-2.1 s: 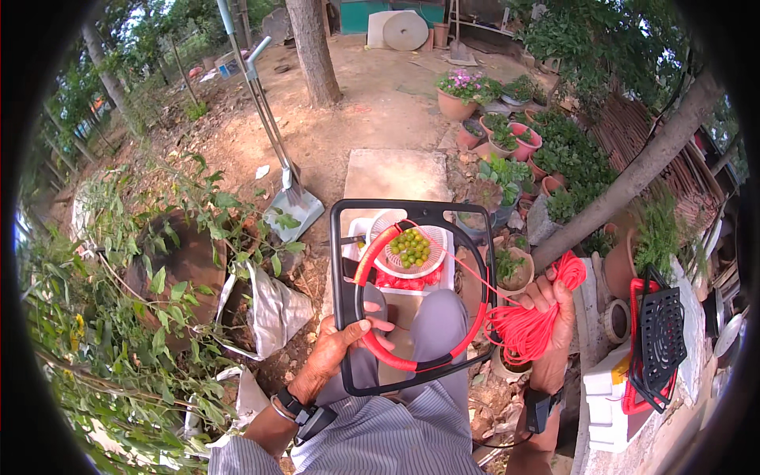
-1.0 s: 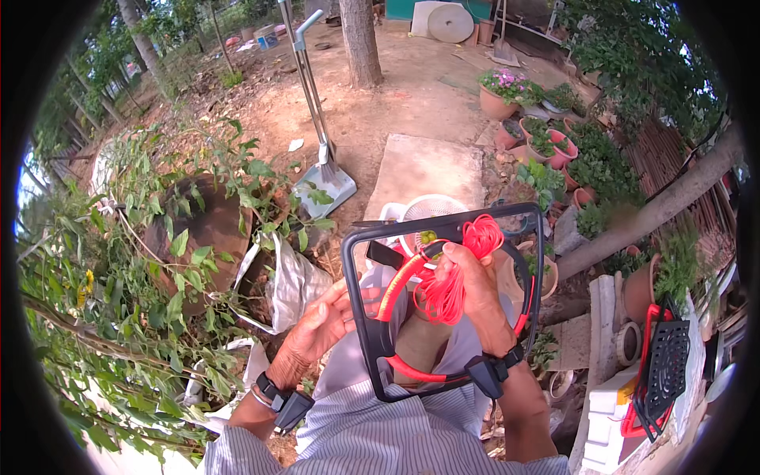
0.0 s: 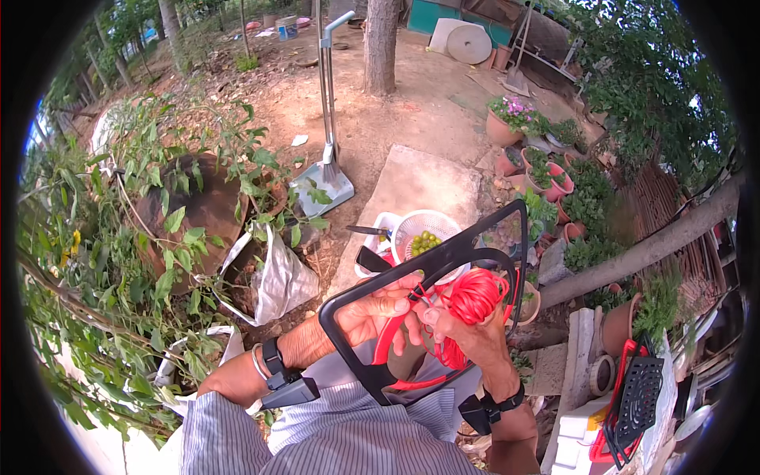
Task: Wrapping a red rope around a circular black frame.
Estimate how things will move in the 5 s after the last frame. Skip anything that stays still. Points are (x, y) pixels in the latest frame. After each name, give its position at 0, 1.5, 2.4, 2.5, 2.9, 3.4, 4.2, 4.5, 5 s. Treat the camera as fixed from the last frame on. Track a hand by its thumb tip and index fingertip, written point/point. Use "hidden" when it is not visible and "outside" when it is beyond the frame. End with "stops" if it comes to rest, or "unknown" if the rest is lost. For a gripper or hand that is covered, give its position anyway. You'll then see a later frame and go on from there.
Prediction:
black frame with red-wrapped ring: (439, 309) (425, 316) (422, 312) (422, 312) (430, 307) (432, 306) (433, 335) stops
bundle of red rope: (465, 309) (441, 341) (418, 316) (419, 316) (416, 308) (416, 303) (438, 321) (424, 351) (422, 300)
left hand: (401, 300)/(424, 286) (383, 303)/(395, 310) (373, 306)/(380, 303) (375, 305)/(382, 302) (296, 264)/(306, 268) (388, 289)/(396, 281) (419, 285)/(419, 289) (421, 286)/(417, 293) (418, 294)/(420, 281)
right hand: (430, 312)/(437, 300) (402, 355)/(412, 341) (399, 308)/(398, 310) (400, 305)/(399, 309) (404, 290)/(407, 288) (403, 285)/(401, 286) (426, 307)/(424, 304) (432, 321)/(421, 319) (425, 294)/(429, 279)

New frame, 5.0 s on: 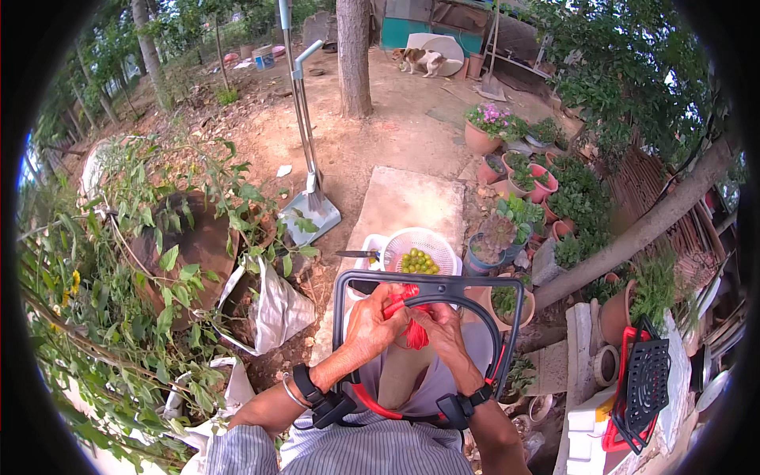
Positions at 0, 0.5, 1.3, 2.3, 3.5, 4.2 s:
bundle of red rope: (411, 316) (395, 294) (388, 291) (399, 291) (492, 335) (410, 379)
left hand: (404, 311)/(404, 299) (401, 308)/(379, 279) (405, 306)/(395, 288) (403, 306)/(393, 287) (392, 298)/(391, 291) (398, 294)/(404, 289)
right hand: (413, 310)/(416, 296) (403, 294)/(404, 281) (395, 307)/(395, 297) (413, 310)/(423, 283) (505, 315)/(484, 306) (396, 394)/(395, 373)

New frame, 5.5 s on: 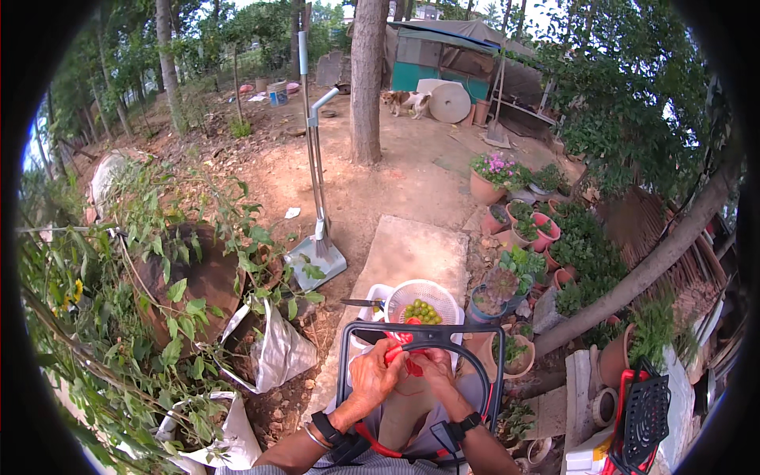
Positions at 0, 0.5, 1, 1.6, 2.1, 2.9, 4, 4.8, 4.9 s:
black frame with red-wrapped ring: (418, 392) (418, 391) (421, 389) (419, 388) (425, 391) (410, 381) (427, 380) (423, 392) (426, 392)
bundle of red rope: (406, 349) (385, 346) (383, 344) (393, 347) (397, 346) (471, 322) (422, 395) (416, 419) (424, 409)
left hand: (407, 356)/(396, 345) (403, 353)/(369, 328) (408, 354)/(381, 336) (404, 356)/(395, 340) (414, 359)/(400, 345) (410, 353)/(390, 333) (413, 354)/(417, 348) (411, 353)/(408, 354) (414, 355)/(408, 354)
right hand: (412, 357)/(411, 345) (396, 351)/(396, 343) (401, 339)/(397, 338) (406, 355)/(403, 354) (410, 358)/(412, 338) (499, 297)/(479, 295) (411, 414)/(408, 401) (431, 409)/(422, 402) (435, 400)/(427, 393)

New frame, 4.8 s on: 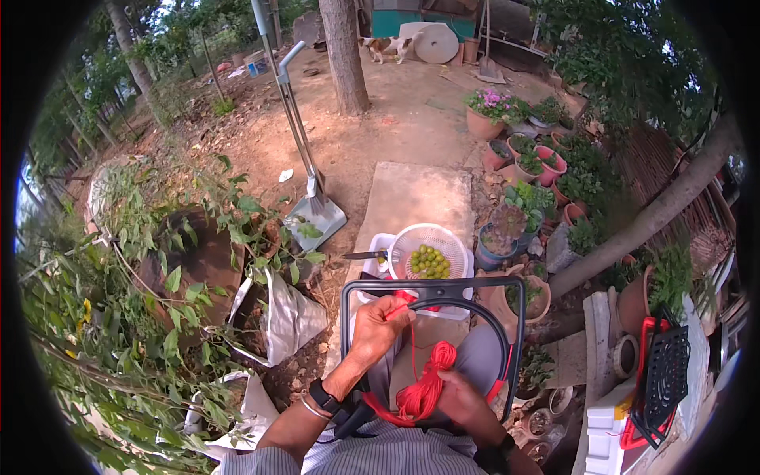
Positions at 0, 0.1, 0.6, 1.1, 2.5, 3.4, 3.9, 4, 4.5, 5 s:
bundle of red rope: (427, 382) (435, 370) (417, 332) (398, 301) (391, 307) (396, 307) (399, 294) (392, 298) (400, 289) (430, 278)
left hand: (413, 312)/(410, 313) (416, 313)/(410, 313) (413, 320)/(407, 310) (417, 315)/(391, 296) (414, 318)/(403, 303) (415, 315)/(402, 299) (416, 315)/(396, 298) (414, 317)/(396, 303) (411, 317)/(395, 302) (419, 316)/(402, 301)
right hand: (442, 371)/(433, 363) (445, 360)/(437, 352) (425, 320)/(424, 307) (406, 315)/(407, 306) (405, 319)/(398, 308) (420, 320)/(427, 294) (405, 303)/(412, 288) (398, 316)/(404, 288) (386, 311)/(391, 289) (413, 289)/(420, 275)

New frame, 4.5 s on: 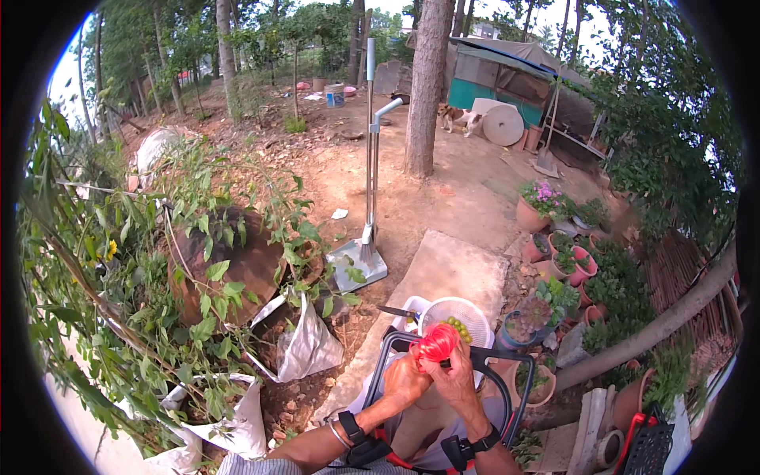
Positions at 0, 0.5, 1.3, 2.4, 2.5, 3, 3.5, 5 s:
bundle of red rope: (437, 344) (470, 340) (467, 400) (459, 397) (456, 399) (469, 399) (494, 421) (452, 401)
left hand: (438, 370)/(427, 355) (446, 371)/(434, 355) (444, 371)/(438, 361) (438, 354)/(438, 360) (440, 356)/(438, 362) (434, 353)/(432, 362) (434, 354)/(434, 363) (440, 367)/(441, 356)
right hand: (424, 359)/(432, 342) (454, 346)/(461, 336) (449, 399)/(453, 389) (441, 394)/(445, 388) (437, 397)/(441, 391) (457, 394)/(459, 386) (452, 432)/(469, 418) (461, 393)/(455, 383)

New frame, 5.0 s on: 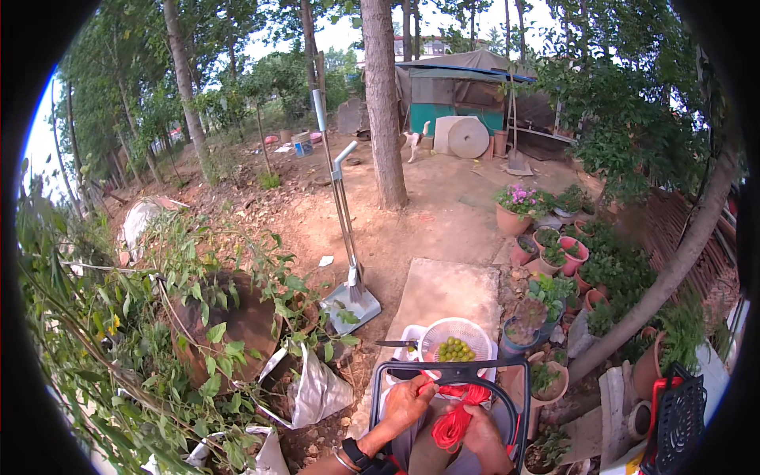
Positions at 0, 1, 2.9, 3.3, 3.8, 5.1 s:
bundle of red rope: (458, 418) (418, 385) (418, 390) (414, 382) (435, 362) outside
left hand: (436, 388)/(435, 378) (433, 388)/(414, 375) (434, 392)/(430, 379) (429, 386)/(426, 376) (430, 388)/(421, 377) (422, 382)/(422, 386)
right hand: (465, 408)/(458, 400) (424, 396)/(421, 385) (419, 396)/(419, 381) (440, 401)/(446, 387) (437, 367)/(443, 355) outside/(441, 474)

